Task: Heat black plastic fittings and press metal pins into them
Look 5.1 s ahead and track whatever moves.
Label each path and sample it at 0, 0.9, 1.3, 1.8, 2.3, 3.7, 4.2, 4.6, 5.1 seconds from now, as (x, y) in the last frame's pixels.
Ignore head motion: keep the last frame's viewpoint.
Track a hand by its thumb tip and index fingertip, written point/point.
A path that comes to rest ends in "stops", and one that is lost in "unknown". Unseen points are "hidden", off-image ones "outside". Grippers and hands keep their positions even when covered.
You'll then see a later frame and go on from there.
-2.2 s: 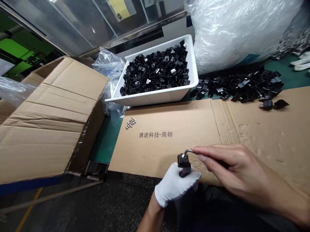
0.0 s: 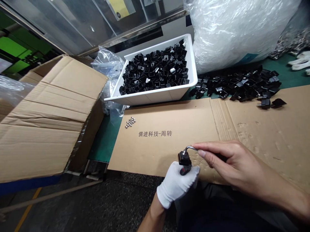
red and black handled cutting pliers: (185, 169) (189, 166) (191, 164) (190, 162) (190, 161) (190, 162) (178, 141) (162, 77) (200, 133)
silver L-shaped hex key: (195, 150) (218, 159) (225, 163) (221, 160) (219, 159) (219, 165) (226, 155) (238, 154) (254, 153)
black plastic fitting: (184, 159) (197, 164) (200, 163) (198, 160) (199, 160) (199, 160) (182, 134) hidden hidden
small metal pin: (184, 153) (201, 159) (206, 160) (204, 156) (204, 155) (205, 155) (214, 147) (224, 147) (238, 147)
left hand: (199, 167)/(196, 182) (189, 166)/(191, 170) (189, 160)/(191, 167) (189, 156)/(191, 166) (189, 156)/(191, 166) (188, 157)/(190, 165) (178, 142)/(181, 148) (156, 78)/(156, 75) (200, 138)/(196, 136)
right hand: (202, 154)/(189, 147) (224, 166)/(211, 158) (230, 171)/(219, 159) (225, 168)/(218, 156) (223, 166)/(214, 156) (220, 162)/(215, 163) (228, 154)/(219, 158) unknown

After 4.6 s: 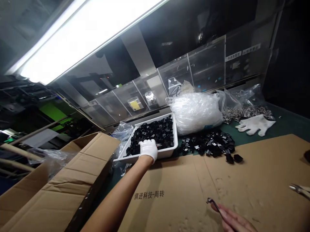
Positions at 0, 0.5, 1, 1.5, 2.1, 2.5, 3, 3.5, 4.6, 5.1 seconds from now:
red and black handled cutting pliers: (157, 145) (190, 193) (192, 198) (192, 198) (188, 199) (184, 204) (174, 208) (210, 206) (231, 210) (217, 204)
silver L-shaped hex key: (212, 209) (225, 205) (214, 203) (211, 207) (204, 200) (201, 200) (194, 201) (192, 195) (200, 194) (189, 187)
small metal pin: (204, 204) (215, 202) (208, 202) (208, 202) (203, 193) (199, 192) (191, 190) (193, 191) (204, 186) (206, 188)
left hand: (153, 147)/(154, 144) (189, 198)/(186, 196) (195, 202)/(190, 194) (191, 209)/(184, 194) (186, 213)/(187, 205) (180, 206)/(191, 210) (176, 210)/(183, 213) (204, 205)/(210, 215) (197, 200)/(197, 198) (188, 190)/(188, 189)

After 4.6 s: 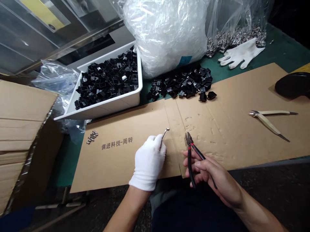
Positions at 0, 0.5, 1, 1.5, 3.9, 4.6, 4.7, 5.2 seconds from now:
red and black handled cutting pliers: (190, 144) (178, 143) (169, 136) (170, 140) (158, 143) (167, 170) stops
silver L-shaped hex key: (162, 138) (153, 133) (153, 134) (152, 136) stops
small metal pin: (168, 130) (169, 132) (167, 130) (168, 132) (157, 131) (166, 160) stops
cream-handled nippers: (258, 115) (258, 115) (258, 115) (258, 115) (258, 115) (199, 156) (176, 163) (167, 161)
left hand: (160, 142)/(162, 140) (152, 136)/(153, 134) (151, 139)/(150, 135) (150, 145)/(150, 140) (165, 150)/(173, 147) (165, 174)/(178, 188) (166, 174)/(179, 190) (167, 176)/(178, 191)
right hand: (195, 161)/(185, 155) (187, 155)/(172, 154) (179, 143)/(164, 143) (172, 148)/(165, 151) (184, 162)/(180, 143) (204, 161)/(198, 151) (176, 171)/(177, 168) (165, 163)/(176, 175)

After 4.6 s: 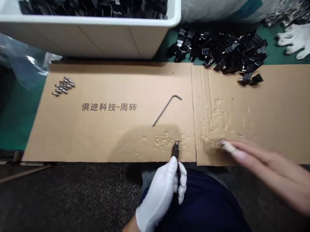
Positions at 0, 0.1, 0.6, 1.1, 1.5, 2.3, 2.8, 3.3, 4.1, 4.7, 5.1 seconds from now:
cream-handled nippers: (228, 146) (200, 150) (187, 145) (187, 145) (186, 145) (185, 143) (186, 144) (185, 144) (186, 143) (190, 145) (185, 145)
left hand: (173, 158)/(186, 174) (174, 158)/(187, 176) (177, 160)/(189, 178) (179, 160)/(187, 179) (176, 155)/(185, 176) (181, 160)/(186, 174) (180, 157)/(188, 179) (179, 159)/(189, 179) (179, 159)/(188, 178) (178, 159)/(189, 176) (180, 160)/(189, 179)
right hand: (237, 154)/(223, 140) (204, 160)/(196, 155) (185, 147)/(197, 163) (184, 146)/(200, 164) (183, 146)/(195, 162) (181, 146)/(191, 162) (182, 144)/(195, 163) (183, 142)/(198, 161) (185, 143)/(200, 159) (187, 145)/(203, 163) (184, 144)/(194, 161)

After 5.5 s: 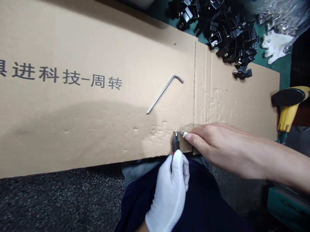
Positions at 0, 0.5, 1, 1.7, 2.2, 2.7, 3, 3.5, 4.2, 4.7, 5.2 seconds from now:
left hand: (178, 148)/(187, 165) (181, 151)/(188, 168) (175, 152)/(187, 166) (176, 151)/(187, 166) (177, 151)/(187, 169) (178, 152)/(187, 169) (177, 152)/(186, 168) (172, 149)/(185, 169) (173, 150)/(186, 165) (181, 153)/(187, 168) (180, 152)/(187, 168)
right hand: (188, 135)/(199, 152) (187, 136)/(203, 150) (190, 135)/(202, 151) (189, 135)/(196, 152) (191, 139)/(204, 150) (188, 137)/(202, 151) (188, 136)/(202, 149) (187, 137)/(203, 151) (190, 136)/(204, 153) (188, 136)/(206, 152) (192, 136)/(207, 151)

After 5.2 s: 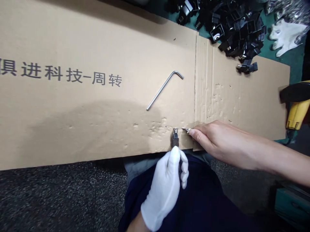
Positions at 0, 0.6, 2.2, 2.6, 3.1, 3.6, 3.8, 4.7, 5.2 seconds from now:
left hand: (180, 147)/(187, 164) (182, 147)/(185, 165) (183, 149)/(186, 162) (177, 148)/(186, 166) (187, 150)/(186, 164) (182, 148)/(185, 164) (178, 147)/(186, 164) (176, 148)/(185, 163) (173, 145)/(184, 164)

